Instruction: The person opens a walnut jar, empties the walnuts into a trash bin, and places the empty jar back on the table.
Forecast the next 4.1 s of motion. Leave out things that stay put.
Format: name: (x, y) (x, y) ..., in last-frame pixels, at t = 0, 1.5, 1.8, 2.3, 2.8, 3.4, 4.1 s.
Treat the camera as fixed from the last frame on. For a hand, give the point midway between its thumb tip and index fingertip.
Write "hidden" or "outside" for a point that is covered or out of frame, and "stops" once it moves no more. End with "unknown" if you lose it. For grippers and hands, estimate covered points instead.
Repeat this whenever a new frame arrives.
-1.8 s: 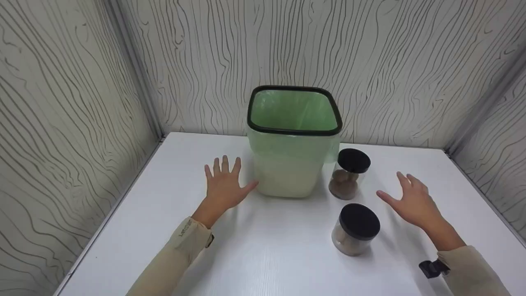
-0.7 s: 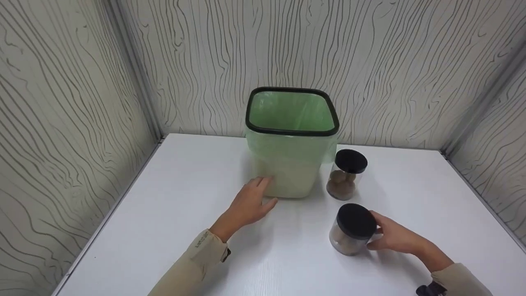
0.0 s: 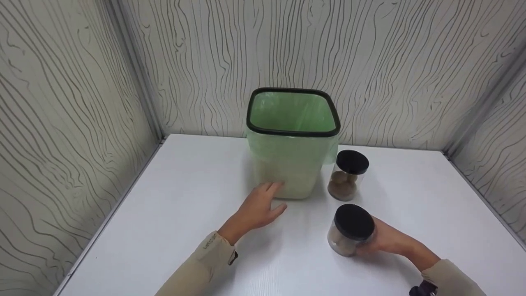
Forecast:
clear plastic jar: (347, 238) (331, 209) (324, 208) (316, 211) stops
black round jar lid: (354, 222) (316, 198) (305, 199) (296, 202) stops
left hand: (292, 201) (299, 204) (304, 207) stops
right hand: (359, 238) (335, 214) (326, 214) (316, 218) stops

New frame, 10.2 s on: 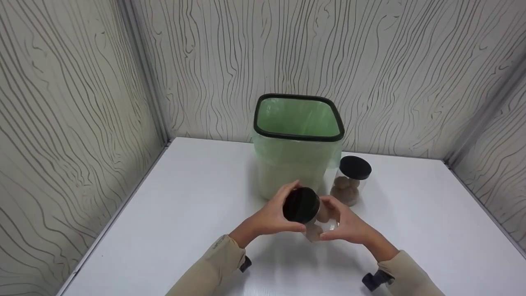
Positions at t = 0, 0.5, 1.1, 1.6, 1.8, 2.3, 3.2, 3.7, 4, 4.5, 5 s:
clear plastic jar: (321, 220) (320, 221) (320, 216) (322, 215) (323, 215) (323, 211) (329, 208) (332, 208) stops
black round jar lid: (301, 206) (300, 207) (301, 199) (298, 199) (295, 200) (287, 200) (259, 196) (244, 192) (238, 193) (231, 196) (225, 198)
left hand: (310, 210) (312, 214) (312, 207) (309, 207) (307, 209) (299, 209) (267, 203) (252, 200) (244, 200) (237, 205) (234, 207)
right hand: (323, 225) (322, 226) (323, 222) (326, 221) (328, 221) (331, 220) (338, 219) (340, 218) stops

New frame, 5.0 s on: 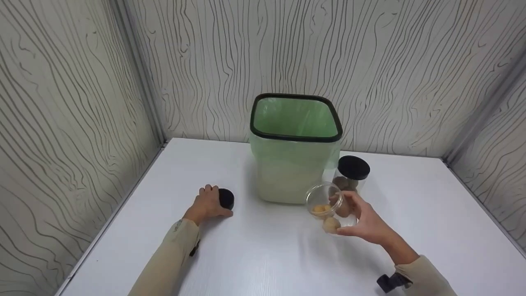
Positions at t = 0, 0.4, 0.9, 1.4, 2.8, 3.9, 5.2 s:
clear plastic jar: (332, 208) (332, 208) (333, 209) (334, 208) (337, 195) (369, 129) (350, 110)
left hand: (231, 208) (231, 210) (231, 209) (236, 185) (259, 124) (263, 125) unknown
right hand: (341, 220) (341, 219) (342, 220) (343, 220) (345, 206) (376, 143) (361, 120)

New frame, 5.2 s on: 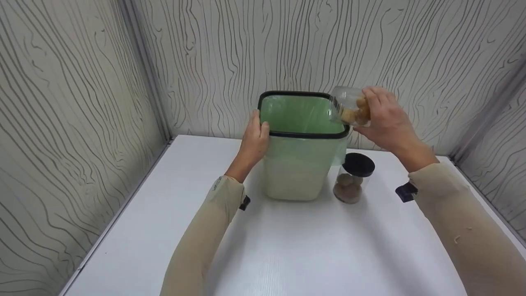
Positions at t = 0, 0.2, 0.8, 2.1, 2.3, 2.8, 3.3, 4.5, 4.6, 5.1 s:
clear plastic jar: (354, 107) (352, 106) (348, 107) (348, 108) (347, 108) (346, 102) (349, 105) (377, 126) (379, 131) (386, 153)
right hand: (365, 117) (363, 116) (361, 116) (359, 114) (359, 114) (360, 109) (361, 110) (385, 141) (387, 145) (392, 167)

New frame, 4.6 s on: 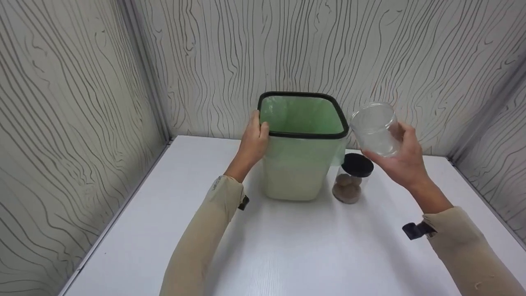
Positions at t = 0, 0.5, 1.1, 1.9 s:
clear plastic jar: (377, 131) (384, 153) (396, 172) (398, 189)
right hand: (385, 145) (391, 167) (404, 183) (405, 197)

